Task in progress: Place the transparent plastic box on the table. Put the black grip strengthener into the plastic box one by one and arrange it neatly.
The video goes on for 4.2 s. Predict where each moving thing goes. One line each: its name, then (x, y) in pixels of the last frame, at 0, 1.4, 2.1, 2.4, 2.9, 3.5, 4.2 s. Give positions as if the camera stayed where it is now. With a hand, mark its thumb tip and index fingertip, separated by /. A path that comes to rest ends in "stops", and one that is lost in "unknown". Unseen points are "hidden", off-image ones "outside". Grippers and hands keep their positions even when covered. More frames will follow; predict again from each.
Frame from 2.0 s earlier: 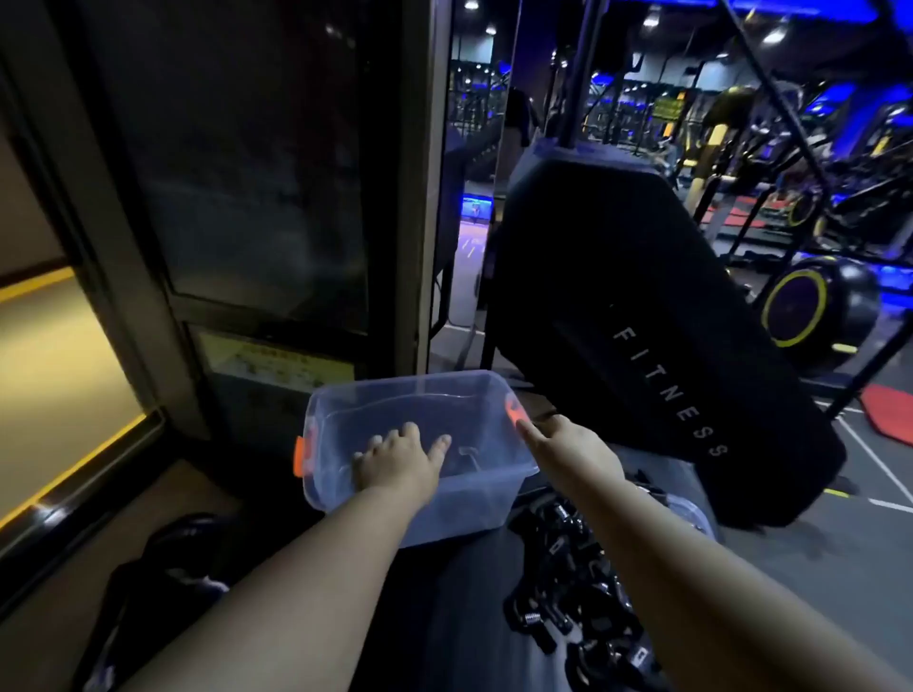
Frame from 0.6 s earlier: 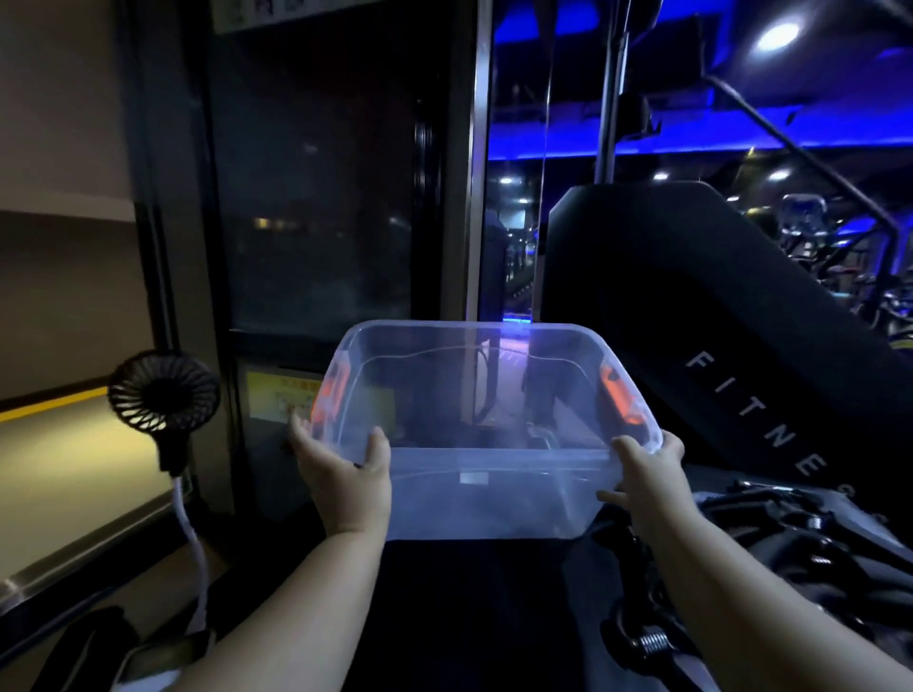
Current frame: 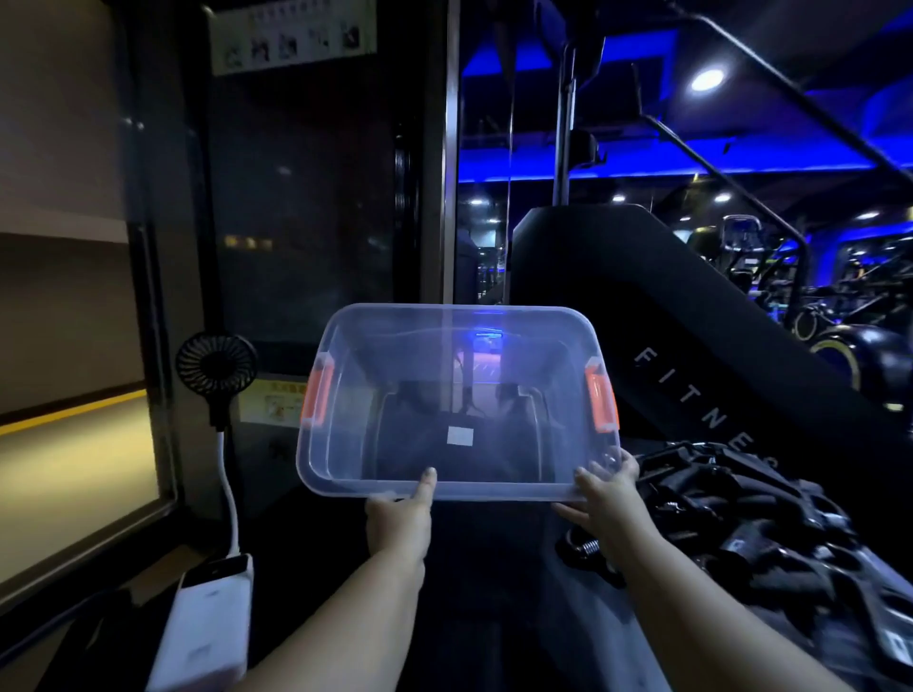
transparent plastic box with orange latches: (459, 407) (450, 423) stops
black grip strengthener: (599, 549) (599, 549) (599, 549) (599, 549) (615, 564) (607, 579) (581, 532)
left hand: (431, 465)/(418, 502) (443, 505)/(416, 528) (439, 514)/(410, 531) stops
right hand: (578, 472)/(603, 446) (569, 504)/(595, 474) (628, 526)/(633, 504) (615, 553)/(618, 520) (609, 539)/(602, 509) (611, 558)/(599, 521) (573, 544)/(579, 524)

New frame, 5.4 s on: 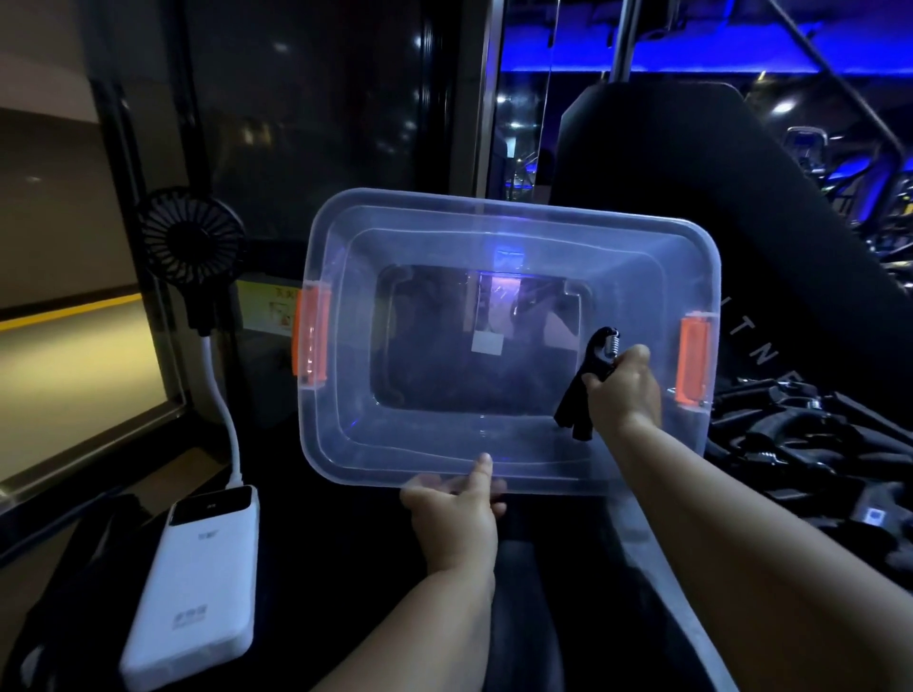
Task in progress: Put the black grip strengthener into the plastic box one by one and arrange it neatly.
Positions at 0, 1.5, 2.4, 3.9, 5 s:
black grip strengthener: hidden hidden hidden (809, 535) (855, 568)
left hand: (482, 454)/(442, 465) (479, 451)/(446, 466) (474, 450)/(440, 467) (548, 472)/(547, 483) (551, 473)/(546, 484)
right hand: (594, 373)/(620, 368) (569, 403)/(605, 330) (576, 387)/(596, 322) (752, 470)/(788, 419) (856, 530)/(883, 518)

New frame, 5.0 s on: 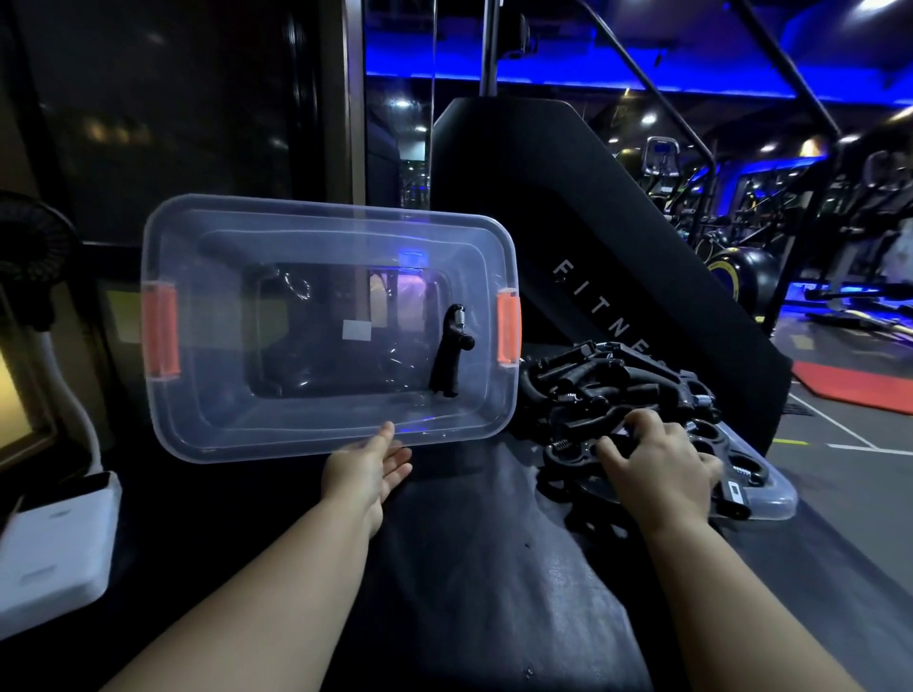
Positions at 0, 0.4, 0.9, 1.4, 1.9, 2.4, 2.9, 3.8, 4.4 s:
black grip strengthener: (606, 459) (600, 455) (616, 451) (618, 415) (532, 443) (500, 446) (490, 439) (451, 362) (432, 352)
right hand: (605, 433)/(627, 423) (606, 428)/(625, 414) (614, 443)/(642, 429) (641, 407)/(664, 389) (540, 426)/(564, 403) (488, 408)/(488, 380) (507, 405)/(503, 365) (466, 367)/(470, 338) (440, 342)/(446, 326)

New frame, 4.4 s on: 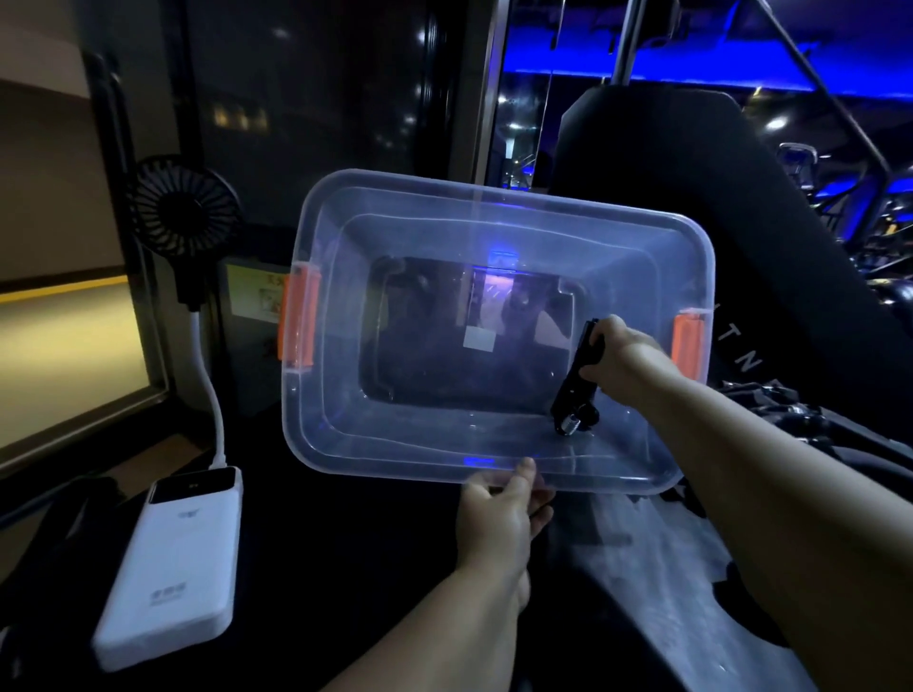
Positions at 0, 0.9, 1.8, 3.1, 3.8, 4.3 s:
black grip strengthener: (579, 378) (562, 376) (561, 372) (559, 370) (574, 375) (574, 375)
right hand: (588, 368)/(597, 349) (564, 362)/(575, 351) (572, 360)/(557, 334) (545, 392)/(551, 335) (698, 445)/(702, 444) (729, 539)/(760, 501)

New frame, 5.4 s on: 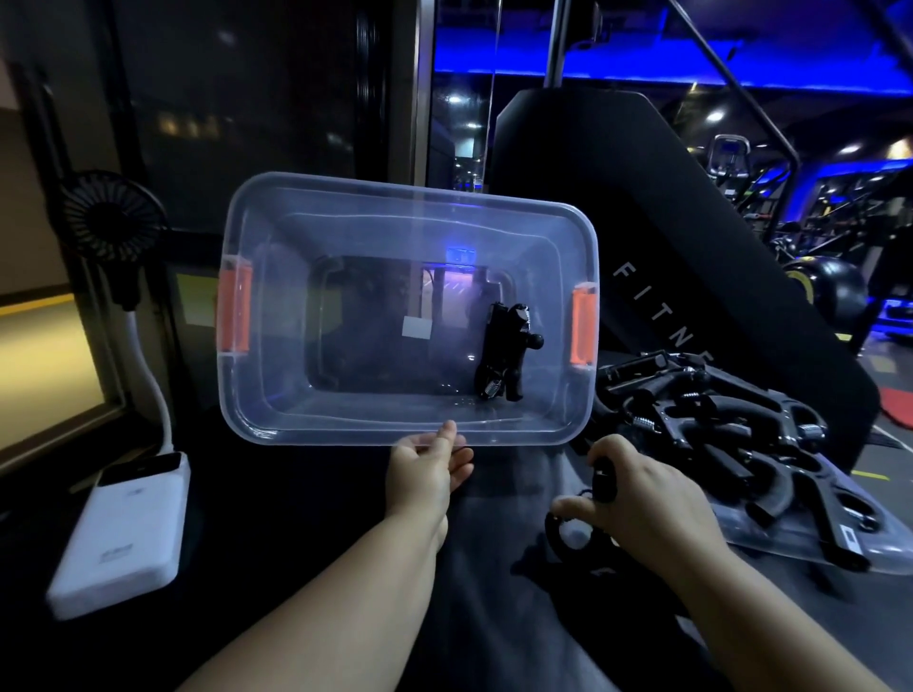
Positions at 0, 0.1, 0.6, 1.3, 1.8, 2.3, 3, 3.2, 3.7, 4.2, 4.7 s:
black grip strengthener: (592, 521) (589, 521) (568, 474) (587, 451) (554, 371) (487, 355) (477, 353) stops
right hand: (545, 496)/(591, 451) (544, 494)/(593, 451) (519, 443)/(593, 433) (584, 442)/(591, 399) (568, 368)/(602, 290) (502, 350)/(508, 293) (485, 339)/(491, 296) (487, 337)/(495, 312) (475, 368)/(470, 324) (469, 363)/(477, 347) (447, 356)/(459, 325)

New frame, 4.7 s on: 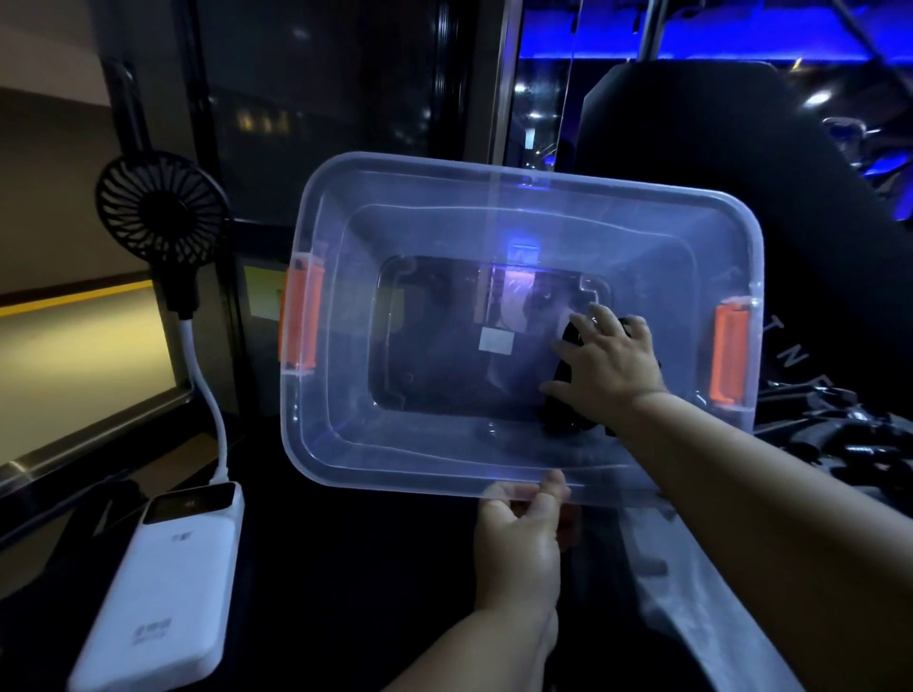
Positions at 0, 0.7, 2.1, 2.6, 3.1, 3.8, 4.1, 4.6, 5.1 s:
black grip strengthener: (565, 378) (586, 378) stops
black grip strengthener: outside outside outside outside outside outside outside (871, 619) (800, 599)
left hand: (555, 470)/(546, 492) (554, 467)/(545, 473) (558, 470)/(556, 484) stops
right hand: (538, 379)/(552, 340) (774, 507)/(800, 487) (888, 570)/outside (896, 614)/outside outside (896, 531)/(907, 510) (845, 607)/(819, 549) (780, 569)/(793, 521) (727, 539)/(751, 531)

